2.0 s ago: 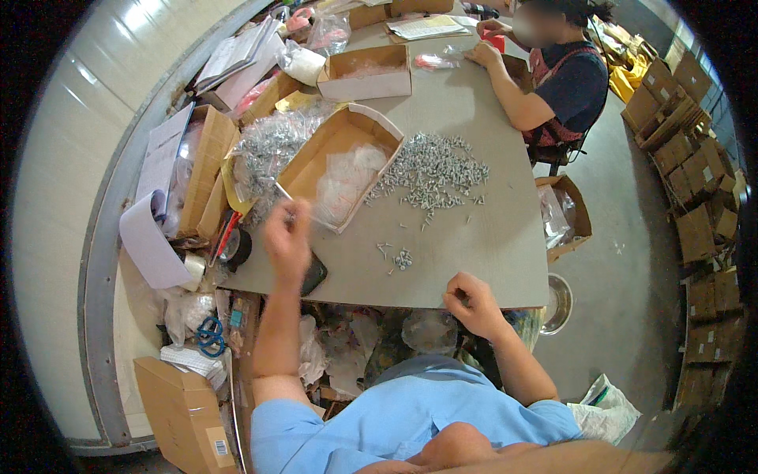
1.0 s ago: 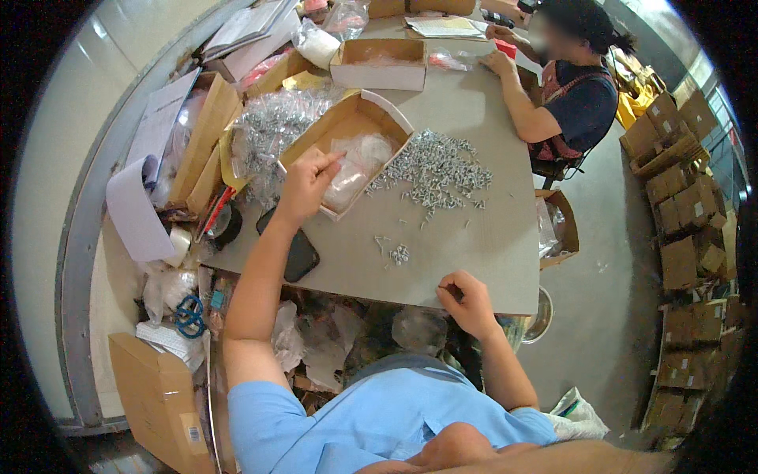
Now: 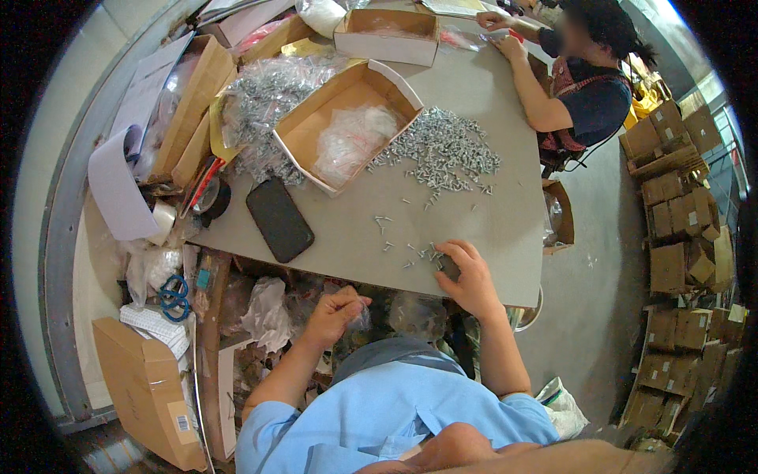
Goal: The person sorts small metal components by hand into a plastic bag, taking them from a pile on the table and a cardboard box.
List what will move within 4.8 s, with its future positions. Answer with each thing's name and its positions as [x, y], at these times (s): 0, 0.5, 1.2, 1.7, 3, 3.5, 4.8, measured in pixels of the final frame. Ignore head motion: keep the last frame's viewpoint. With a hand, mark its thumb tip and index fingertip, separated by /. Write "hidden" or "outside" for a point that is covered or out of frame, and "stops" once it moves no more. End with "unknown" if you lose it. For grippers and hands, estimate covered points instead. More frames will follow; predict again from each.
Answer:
small clear zip bag: [360, 315] [390, 332] hidden hidden hidden hidden [385, 319]
small bunch of silver screws: [430, 255] [435, 258] [426, 253] [421, 283] hidden hidden hidden
left hand: [362, 309]/[365, 310] [402, 342]/[402, 331] [427, 347]/[424, 325] [429, 347]/[429, 322] [431, 344]/[433, 329] [432, 343]/[432, 327] [384, 331]/[388, 308]
right hand: [443, 274]/[441, 247] [440, 267]/[444, 250] [435, 262]/[429, 246] [423, 288]/[421, 275] [405, 278]/[407, 272] [375, 234]/[376, 226] [394, 336]/[394, 327]

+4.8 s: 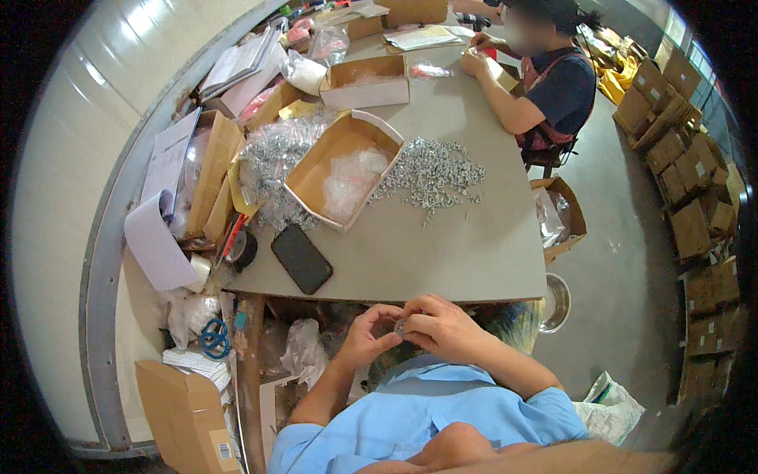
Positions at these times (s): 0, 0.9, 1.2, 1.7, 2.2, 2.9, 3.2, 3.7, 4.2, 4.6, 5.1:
small clear zip bag: hidden hidden hidden [339, 168] [341, 233] [403, 346] hidden hidden hidden hidden hidden
handful of silver screws: hidden hidden hidden hidden [418, 164] [435, 208] [431, 240] [435, 248] stops
left hand: [402, 338]/[403, 319] [297, 187]/[294, 186] [347, 179]/[347, 175] [338, 163]/[336, 163] [339, 230]/[342, 227] [400, 350]/[396, 350] [432, 355]/[432, 344] [453, 358]/[448, 339] [455, 358]/[452, 336] [454, 358]/[448, 346] [454, 359]/[445, 348]
right hand: [411, 341]/[409, 332] [447, 286]/[451, 282] [451, 263]/[455, 238] [423, 182]/[438, 150] [414, 167]/[416, 152] [427, 210]/[431, 204] [420, 252]/[422, 242] [474, 268]/[465, 245] [461, 289]/[455, 264] [461, 282]/[460, 263] [464, 279]/[462, 266]

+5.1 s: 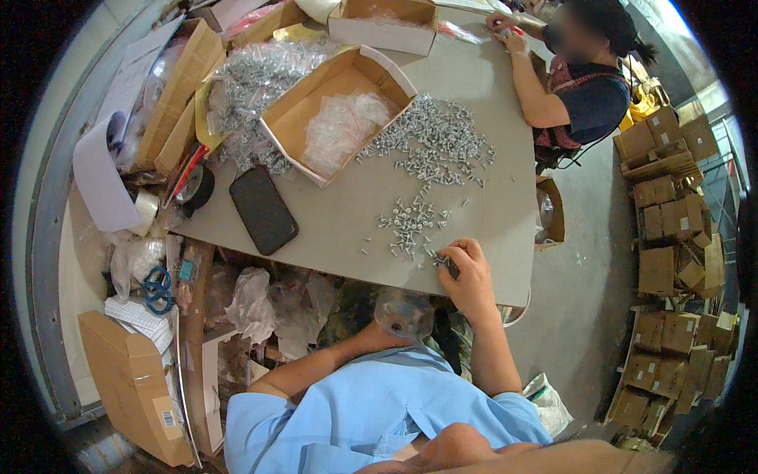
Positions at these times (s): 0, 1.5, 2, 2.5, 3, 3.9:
right hand: [444, 268]/[446, 254] [450, 265]/[449, 252] [445, 262]/[444, 250] [450, 280]/[452, 272] [431, 252]/[433, 241] [412, 286]/[413, 273]

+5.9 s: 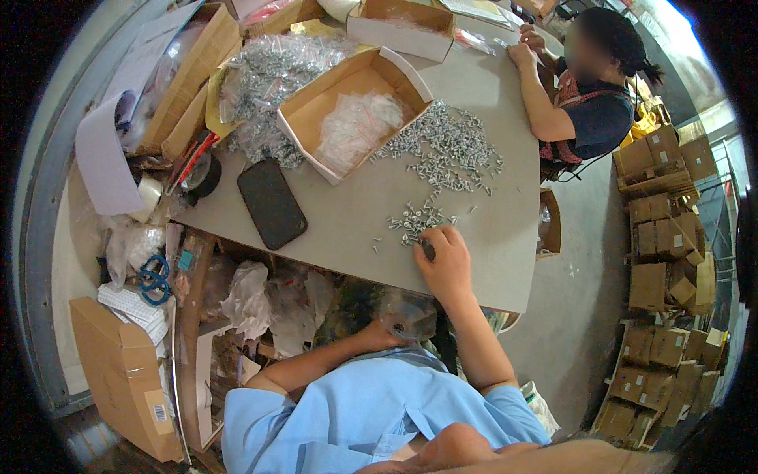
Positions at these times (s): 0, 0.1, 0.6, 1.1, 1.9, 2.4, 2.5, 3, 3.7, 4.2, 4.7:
small clear zip bag: hidden hidden hidden [369, 323] [399, 318] hidden hidden hidden hidden hidden hidden
small clear zip bag: hidden hidden hidden hidden hidden hidden hidden [361, 117] [354, 311] hidden hidden
left hand: [412, 346]/[407, 326] [411, 346]/[404, 325] [413, 335]/[411, 319] [370, 346]/[371, 325] [397, 310]/[396, 303] [361, 108]/[361, 100] [364, 129]/[368, 122] [361, 117]/[360, 113] [359, 321]/[355, 314] [405, 346]/[403, 315] [413, 340]/[411, 319]
right hand: [421, 246]/[426, 238] [420, 246]/[425, 237] [419, 304]/[421, 296] [393, 327]/[390, 319] [407, 320]/[411, 312] [442, 284]/[447, 283] [440, 285]/[445, 283] [460, 260]/[462, 241] [447, 285]/[453, 253] [447, 271]/[453, 261] [431, 277]/[437, 263]

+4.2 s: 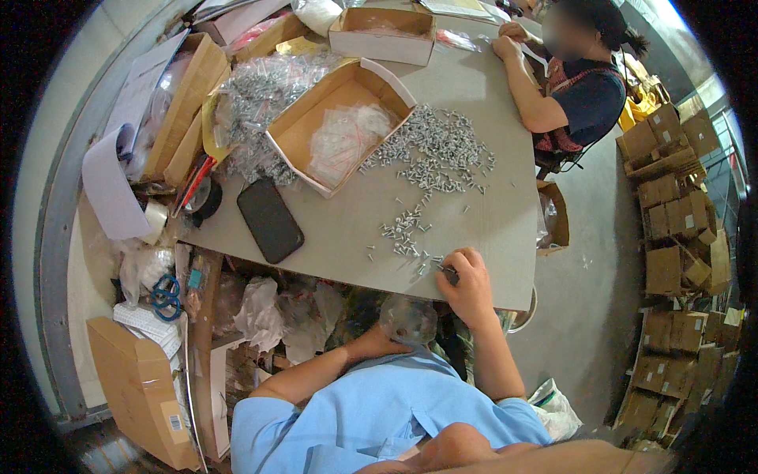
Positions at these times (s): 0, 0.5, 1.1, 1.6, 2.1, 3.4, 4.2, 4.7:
left hand: [411, 351]/[409, 320] [420, 344]/[418, 323] [418, 343]/[417, 334] [420, 343]/[417, 334] [421, 343]/[414, 331] [419, 344]/[420, 320] [370, 337]/[363, 327] [383, 355]/[397, 323]
right hand: [444, 273]/[450, 262] [428, 280]/[432, 267] [418, 275]/[421, 263] [413, 301]/[413, 288] [412, 258]/[413, 242] [402, 284]/[403, 276] [399, 312]/[400, 305] [381, 343]/[373, 331]

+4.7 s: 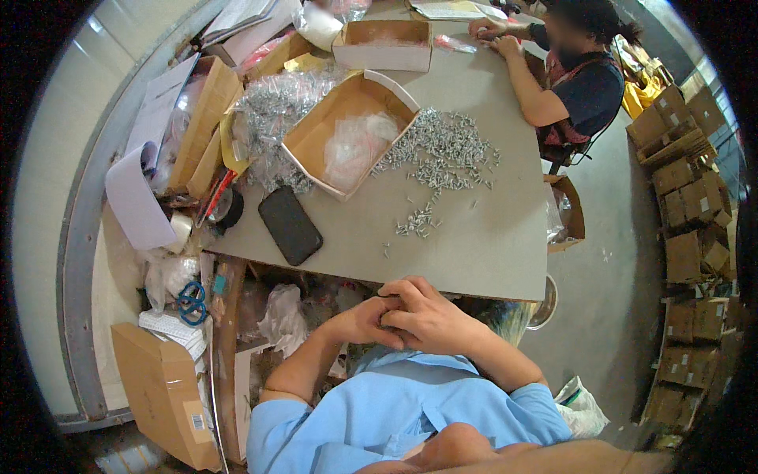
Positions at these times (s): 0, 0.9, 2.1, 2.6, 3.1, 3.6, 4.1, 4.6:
small clear zip bag: [391, 312] [422, 297] hidden hidden hidden hidden hidden hidden
small clear zip bag: hidden hidden hidden [342, 138] [337, 133] [372, 298] [395, 329] hidden
handful of silver screws: [418, 222] [418, 222] [418, 222] [418, 222] [418, 222] [416, 238] stops
left hand: [401, 348]/[414, 317] [413, 294]/[413, 292] [339, 155]/[336, 152] [340, 132]/[335, 138] [330, 139]/[330, 132] [372, 292]/[370, 296] [393, 330]/[389, 330] [438, 348]/[433, 335]
right hand: [399, 335]/[390, 323] [423, 305]/[432, 289] [450, 277]/[455, 274] [449, 278]/[454, 273] [462, 245]/[459, 224] [448, 267]/[438, 243] [453, 270]/[455, 247] [450, 288]/[450, 275]

